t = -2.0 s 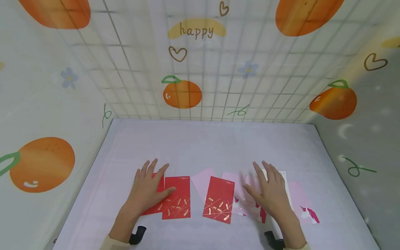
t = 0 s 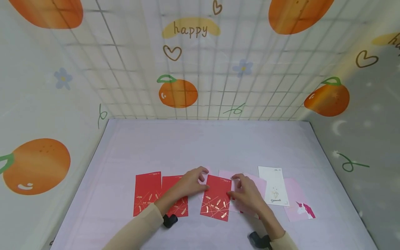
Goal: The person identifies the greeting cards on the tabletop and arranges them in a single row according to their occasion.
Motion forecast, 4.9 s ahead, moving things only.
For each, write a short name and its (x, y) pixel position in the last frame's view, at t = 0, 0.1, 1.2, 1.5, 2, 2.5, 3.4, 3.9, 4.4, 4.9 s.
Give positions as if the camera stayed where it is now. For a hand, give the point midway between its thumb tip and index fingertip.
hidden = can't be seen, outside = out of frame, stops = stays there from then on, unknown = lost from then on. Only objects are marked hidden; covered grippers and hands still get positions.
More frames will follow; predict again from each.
red greeting card with gold pattern: (216, 197) (216, 197) (216, 198) (216, 199) (216, 198) (217, 195) (220, 183) (222, 180) stops
right hand: (228, 185) (227, 185) (228, 184) (229, 183) (229, 183) (229, 180) (234, 168) stops

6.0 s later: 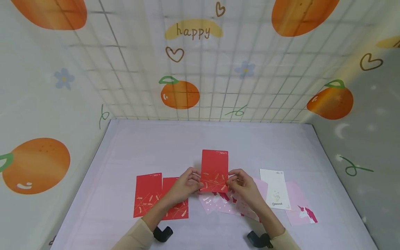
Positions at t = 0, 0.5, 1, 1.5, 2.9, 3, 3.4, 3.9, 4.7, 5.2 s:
red greeting card with gold pattern: (214, 171) (212, 170) (200, 166) (185, 160) (156, 140) (155, 140) (148, 138) (142, 138) stops
left hand: (202, 179) (199, 177) (187, 172) (172, 167) (144, 146) (142, 146) (135, 144) (129, 144) stops
right hand: (226, 178) (223, 176) (212, 172) (196, 166) (167, 146) (165, 146) (157, 145) (150, 147) (150, 146) (156, 145)

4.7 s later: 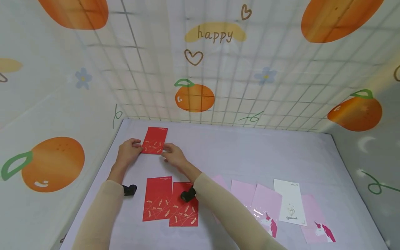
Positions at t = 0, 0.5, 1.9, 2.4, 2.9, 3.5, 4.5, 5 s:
left hand: (140, 144) (142, 144) (170, 173) (176, 181) (173, 182) (168, 180) (174, 187) (174, 189)
right hand: (161, 149) (168, 148) (203, 178) (206, 185) (203, 187) (200, 185) (195, 186) (195, 187)

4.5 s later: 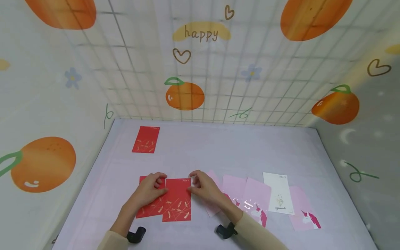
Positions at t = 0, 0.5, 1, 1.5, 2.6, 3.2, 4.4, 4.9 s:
red greeting card with gold pattern: (177, 199) (177, 199) (177, 200) (176, 201) (184, 195) (192, 187) (196, 185) (196, 183)
left hand: (167, 184) (167, 185) (166, 188) (167, 188) (174, 182) (179, 188) stops
right hand: (187, 182) (187, 183) (188, 184) (189, 183) (197, 178) (206, 172) (211, 170) (210, 168)

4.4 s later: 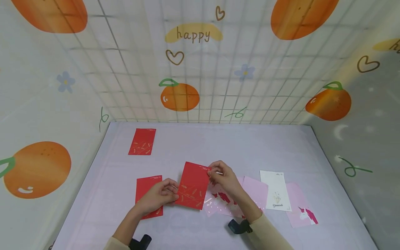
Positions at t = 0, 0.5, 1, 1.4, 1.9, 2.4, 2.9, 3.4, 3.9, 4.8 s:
red greeting card with gold pattern: (193, 185) (192, 183) (190, 178) (188, 174) (188, 174) (188, 172) (184, 165) (176, 152) (166, 139) (165, 141)
left hand: (178, 192) (178, 190) (177, 187) (175, 183) (174, 182) (175, 181) (171, 174) (163, 160) (154, 147) (154, 145)
right hand: (208, 170) (206, 168) (202, 176) (199, 181) (200, 180) (199, 178) (195, 171) (187, 158) (177, 146) (173, 145)

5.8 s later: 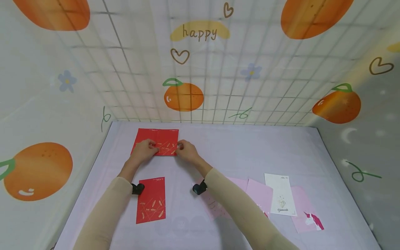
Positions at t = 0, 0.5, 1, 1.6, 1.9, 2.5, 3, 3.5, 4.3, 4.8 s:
left hand: (156, 147) (155, 146) (154, 147) (156, 160) (161, 168) (166, 176) (165, 177) (152, 178) (138, 180) (142, 184)
right hand: (176, 147) (176, 147) (178, 147) (181, 160) (185, 169) (189, 176) (187, 176) (176, 172) (163, 175) (163, 179)

